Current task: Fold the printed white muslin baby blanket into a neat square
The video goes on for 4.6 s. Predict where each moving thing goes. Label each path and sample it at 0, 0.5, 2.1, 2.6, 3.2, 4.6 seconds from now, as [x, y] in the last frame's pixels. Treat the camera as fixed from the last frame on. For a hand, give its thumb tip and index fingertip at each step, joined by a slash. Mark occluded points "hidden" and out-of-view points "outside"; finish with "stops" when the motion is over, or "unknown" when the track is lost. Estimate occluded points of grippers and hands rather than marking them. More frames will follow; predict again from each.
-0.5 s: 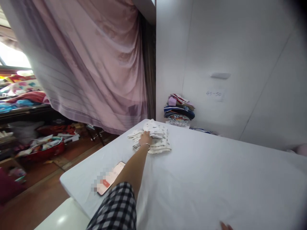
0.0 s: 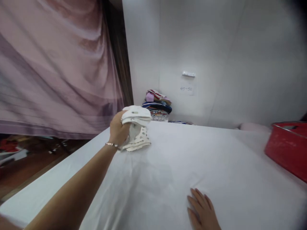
printed white muslin blanket: [135, 119] [189, 188] [204, 159] [201, 184] [201, 183] [202, 187]
left hand: [129, 120]/[130, 113] [189, 229]/[194, 206] [156, 137]/[157, 138] [192, 208]/[195, 200] [203, 208]/[212, 203] [190, 184]/[186, 189]
right hand: [191, 210]/[187, 199] [226, 200]/[211, 191] [243, 190]/[236, 179] [241, 218]/[228, 206] outside/[241, 209] [236, 205]/[224, 179]

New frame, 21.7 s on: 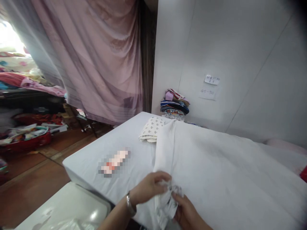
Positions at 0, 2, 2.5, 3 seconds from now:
printed white muslin blanket: [221, 176] hidden hidden [210, 161]
folded cream cloth with dots: [152, 128] [147, 112] [133, 125] [134, 126]
left hand: [165, 183]/[167, 177] [144, 111]/[143, 108] [140, 131]/[143, 127] [159, 150]/[154, 146]

